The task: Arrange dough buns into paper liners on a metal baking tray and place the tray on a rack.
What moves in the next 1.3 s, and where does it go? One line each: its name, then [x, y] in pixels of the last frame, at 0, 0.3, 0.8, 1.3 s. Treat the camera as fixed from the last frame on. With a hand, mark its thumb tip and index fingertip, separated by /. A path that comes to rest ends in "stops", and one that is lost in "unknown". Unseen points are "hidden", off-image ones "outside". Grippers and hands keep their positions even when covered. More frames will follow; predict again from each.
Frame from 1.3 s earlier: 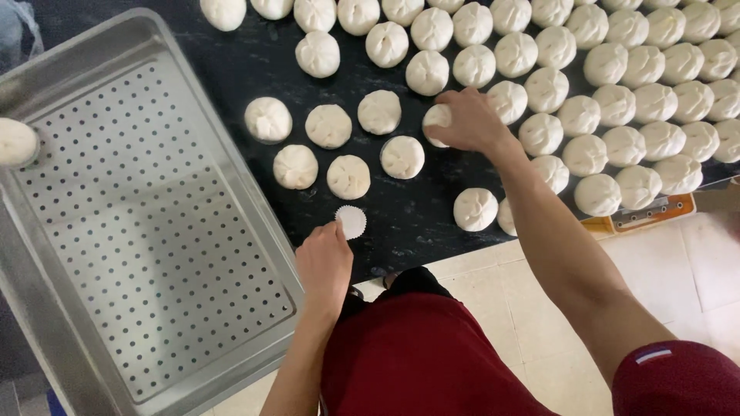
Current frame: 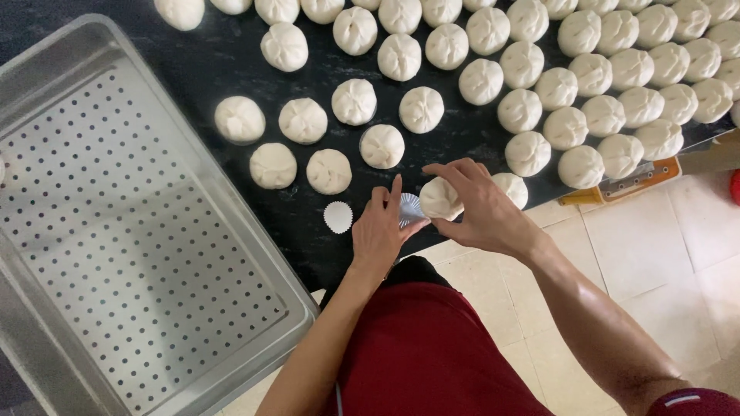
white pleated dough bun: [441, 199] [412, 209] [444, 155] [450, 150]
left hand: [427, 223]/[397, 179] [379, 230]/[359, 204] [330, 211]/[321, 217] [327, 215]/[324, 225]
right hand: [435, 222]/[425, 170] [411, 230]/[397, 171] [434, 177]/[442, 112] [489, 198]/[508, 159]

